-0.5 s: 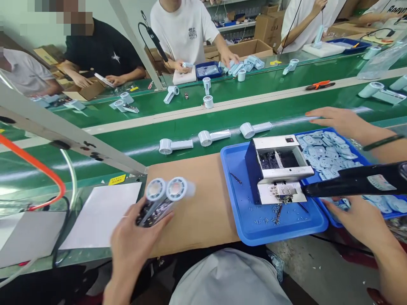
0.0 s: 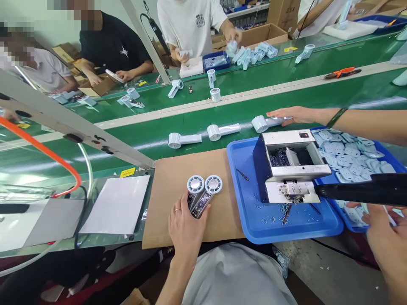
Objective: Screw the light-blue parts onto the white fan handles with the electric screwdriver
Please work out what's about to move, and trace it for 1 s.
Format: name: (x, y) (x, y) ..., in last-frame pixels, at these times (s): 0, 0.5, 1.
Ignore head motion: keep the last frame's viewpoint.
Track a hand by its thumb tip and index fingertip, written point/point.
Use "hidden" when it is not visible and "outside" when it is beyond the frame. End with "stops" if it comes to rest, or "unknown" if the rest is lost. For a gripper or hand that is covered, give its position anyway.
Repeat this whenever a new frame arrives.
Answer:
pair of open white fan handles: (202, 195) (208, 201) (219, 203)
left hand: (203, 203)/(189, 191) (199, 213)/(225, 214) (218, 215)/(234, 196)

